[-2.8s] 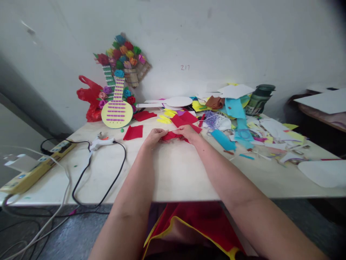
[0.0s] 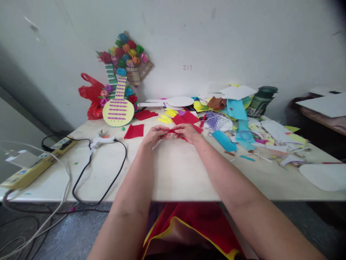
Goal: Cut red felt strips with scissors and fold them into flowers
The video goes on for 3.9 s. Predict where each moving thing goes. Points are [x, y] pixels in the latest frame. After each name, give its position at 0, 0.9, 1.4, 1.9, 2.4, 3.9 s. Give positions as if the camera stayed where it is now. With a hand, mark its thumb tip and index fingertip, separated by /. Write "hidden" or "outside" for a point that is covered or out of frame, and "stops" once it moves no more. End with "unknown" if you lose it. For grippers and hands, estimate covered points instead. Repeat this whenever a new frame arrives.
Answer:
left hand: [167, 132]/[167, 130] [168, 132]/[169, 128] [159, 130]/[162, 127] [169, 127]/[171, 129] stops
right hand: [176, 132]/[173, 129] [174, 131]/[173, 129] [175, 132]/[174, 129] [174, 129]/[174, 126] [176, 123]/[174, 130] [173, 127]/[173, 132]

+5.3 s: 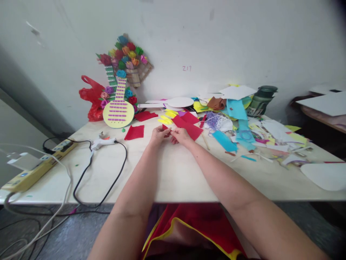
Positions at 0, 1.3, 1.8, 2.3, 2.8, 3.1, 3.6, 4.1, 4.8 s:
left hand: [172, 128]/[169, 131] [166, 125]/[164, 129] [164, 124]/[162, 128] [160, 123]/[160, 127] [161, 123]/[160, 128] [166, 127]/[162, 132] [168, 129]/[163, 133] [172, 129]/[167, 133] [166, 125]/[165, 129]

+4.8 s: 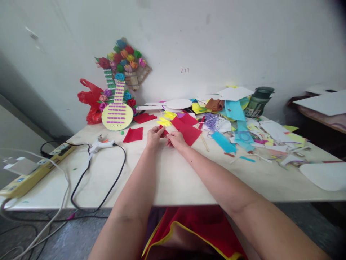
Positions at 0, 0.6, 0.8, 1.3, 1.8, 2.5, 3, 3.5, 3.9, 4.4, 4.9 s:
narrow folded red felt strip: [164, 131] [163, 132] [165, 128] [162, 126] [161, 125] [153, 125] [152, 127] [150, 128] stops
red felt sheet: [188, 131] [188, 131] [188, 131] [188, 131] [188, 131] [188, 131] [188, 131] [188, 131] [182, 134] [179, 135] [179, 135]
left hand: [165, 127]/[163, 131] [162, 125]/[162, 130] [161, 125]/[163, 129] [163, 127]/[162, 130] [163, 126]/[162, 130] [153, 129]/[152, 127] [150, 133]/[151, 129] [154, 134]/[154, 133] [158, 133]/[160, 131] [167, 134]/[169, 132] [170, 136]/[173, 134]
right hand: [166, 135]/[166, 138] [165, 134]/[166, 138] [167, 132]/[167, 136] [168, 133]/[168, 135] [167, 132]/[167, 135] [168, 135]/[168, 136] [174, 130]/[173, 132] unknown

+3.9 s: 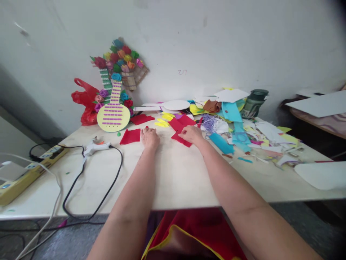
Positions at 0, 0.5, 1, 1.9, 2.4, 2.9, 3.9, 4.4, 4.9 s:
red felt sheet: [181, 135] [178, 137] [178, 137] [176, 128] [169, 136] [170, 135] [156, 127] [160, 129] [167, 138]
black-handled scissors: hidden hidden hidden hidden hidden hidden [176, 134] [178, 135] [189, 147]
left hand: [156, 135]/[158, 132] [165, 136]/[167, 133] [168, 137]/[171, 135] [156, 136]/[155, 134] [163, 128]/[162, 125] [163, 132]/[163, 131] [149, 126]/[149, 129] [154, 127]/[155, 129] [163, 133]/[160, 134]
right hand: [180, 134]/[182, 134] [182, 140]/[181, 137] [183, 141]/[182, 140] [180, 125]/[179, 126] [178, 130]/[176, 131] unknown

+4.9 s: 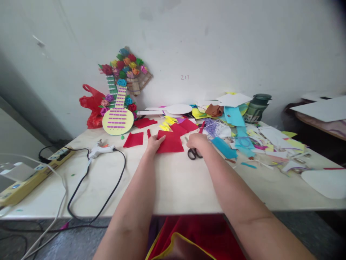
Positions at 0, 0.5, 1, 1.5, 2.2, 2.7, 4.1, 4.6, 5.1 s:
left hand: [166, 137]/[162, 137] [165, 141]/[159, 137] [156, 135]/[156, 131] [156, 138]/[158, 133] [177, 145]/[173, 138] [152, 135]/[147, 135] [147, 130]/[147, 129] [163, 134]/[162, 133] [171, 142]/[166, 136]
right hand: [189, 144]/[190, 143] [173, 143]/[174, 136] [169, 148]/[169, 141] [178, 138]/[177, 134] [179, 135]/[181, 133] [178, 136]/[181, 135] [179, 136]/[180, 133] [180, 135]/[182, 133] [180, 135]/[180, 137]

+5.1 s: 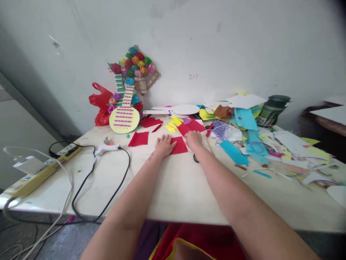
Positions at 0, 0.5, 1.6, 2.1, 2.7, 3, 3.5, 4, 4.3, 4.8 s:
red felt sheet: [191, 127] [191, 126] [181, 133] [182, 133] [179, 134] [179, 133] [173, 136] [172, 138] [175, 138] [176, 138]
left hand: [176, 142]/[172, 136] [175, 141]/[173, 136] [174, 141]/[175, 136] [175, 141]/[177, 137] [176, 142]/[177, 140] [173, 138]/[175, 140] [171, 131]/[171, 137] [170, 138]/[167, 138] stops
right hand: [186, 137]/[185, 138] [186, 135]/[187, 133] [183, 137]/[181, 138] [182, 138]/[184, 137] [185, 133]/[185, 136] [184, 132]/[183, 133] [179, 133]/[176, 132] [178, 133]/[177, 133] [187, 137]/[188, 135] [191, 136]/[193, 137]

